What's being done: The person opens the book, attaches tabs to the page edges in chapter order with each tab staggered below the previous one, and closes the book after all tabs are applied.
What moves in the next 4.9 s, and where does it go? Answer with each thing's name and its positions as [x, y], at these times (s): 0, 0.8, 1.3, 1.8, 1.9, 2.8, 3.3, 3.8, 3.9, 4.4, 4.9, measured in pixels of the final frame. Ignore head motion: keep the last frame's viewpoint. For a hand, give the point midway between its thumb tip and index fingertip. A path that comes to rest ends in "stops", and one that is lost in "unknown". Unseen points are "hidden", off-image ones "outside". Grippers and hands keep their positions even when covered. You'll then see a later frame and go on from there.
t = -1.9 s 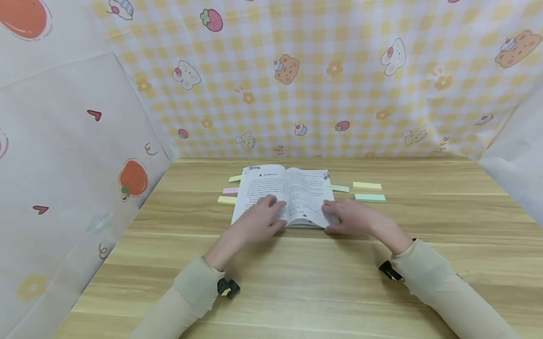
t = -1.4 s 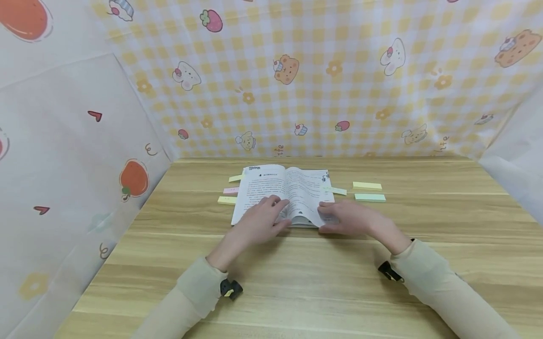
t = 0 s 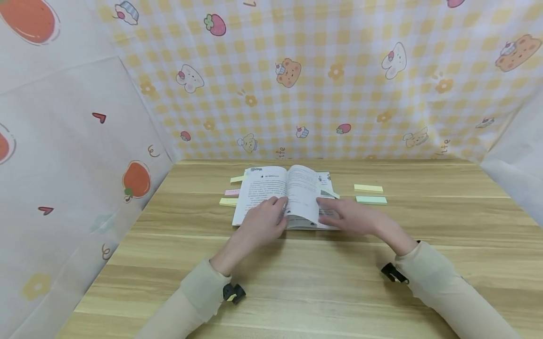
left hand: [284, 209] [286, 201] [289, 199] [282, 187] [279, 186] [258, 203] [246, 212] stops
right hand: [315, 210] [305, 202] [295, 209] [288, 216] [288, 218] [293, 225] [297, 227] [306, 222] [308, 221] [316, 218] [322, 216]

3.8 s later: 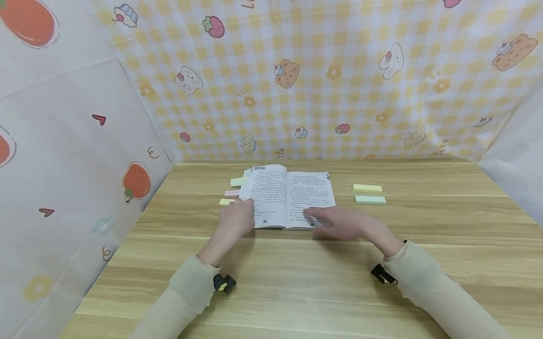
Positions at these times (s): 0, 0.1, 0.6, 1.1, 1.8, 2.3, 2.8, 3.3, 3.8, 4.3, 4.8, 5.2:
left hand: [245, 215] [245, 215] [246, 213] [247, 212] [247, 212] [248, 211] [247, 212] [257, 213] [280, 211] [289, 211] [288, 212] [284, 210]
right hand: [305, 222] [307, 221] [315, 218] [321, 216] [324, 217] [321, 217] [315, 218] [310, 217] [305, 216] [304, 215] [303, 214] [302, 209]

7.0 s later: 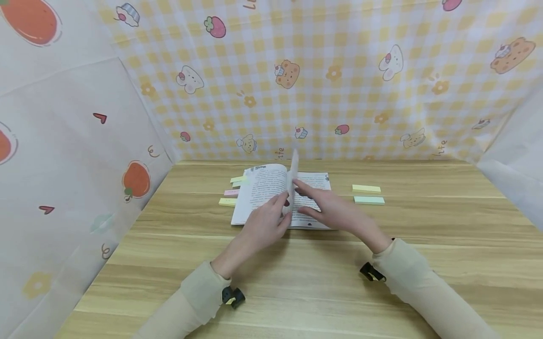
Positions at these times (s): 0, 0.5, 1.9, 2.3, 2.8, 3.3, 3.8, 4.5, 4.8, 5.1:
left hand: [288, 203] [283, 188] [255, 192] [252, 199] [249, 210] [252, 206] [253, 207] stops
right hand: [293, 196] [287, 196] [274, 215] [270, 220] [269, 225] [269, 228] [270, 228] [273, 222] [276, 208] [278, 195]

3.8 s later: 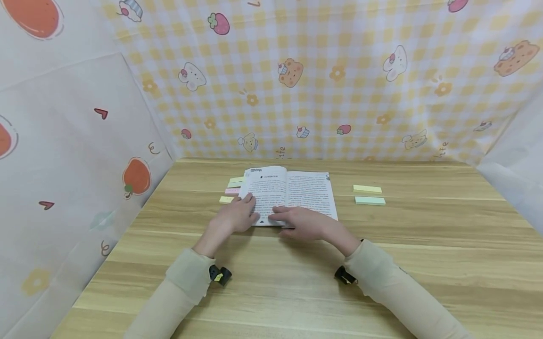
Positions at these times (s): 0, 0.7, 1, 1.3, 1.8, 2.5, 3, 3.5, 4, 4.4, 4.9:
right hand: [271, 227] [274, 221] [278, 207] [280, 194] [281, 181] [278, 177] [277, 178] [278, 180] [276, 183] [275, 188] [274, 192]

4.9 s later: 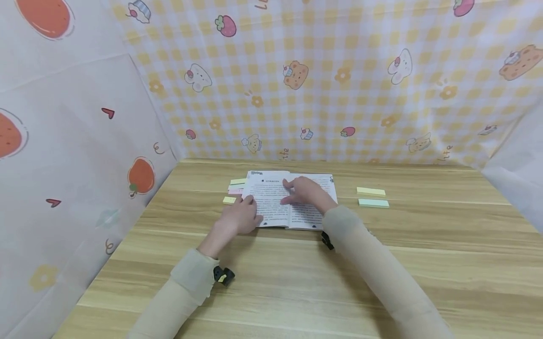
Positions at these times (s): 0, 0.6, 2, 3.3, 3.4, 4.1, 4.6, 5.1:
right hand: [278, 193] [278, 196] [282, 224] [279, 217] [279, 217] [289, 211] [299, 210] [307, 212]

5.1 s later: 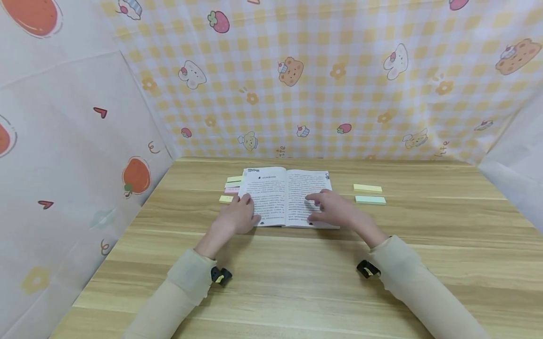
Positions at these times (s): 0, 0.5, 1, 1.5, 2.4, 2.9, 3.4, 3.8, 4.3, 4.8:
left hand: [252, 208] [252, 209] [252, 209] [253, 208] [254, 202] [249, 189] [242, 184] [235, 183] [226, 182] [223, 183]
right hand: [304, 210] [312, 212] [321, 217] stops

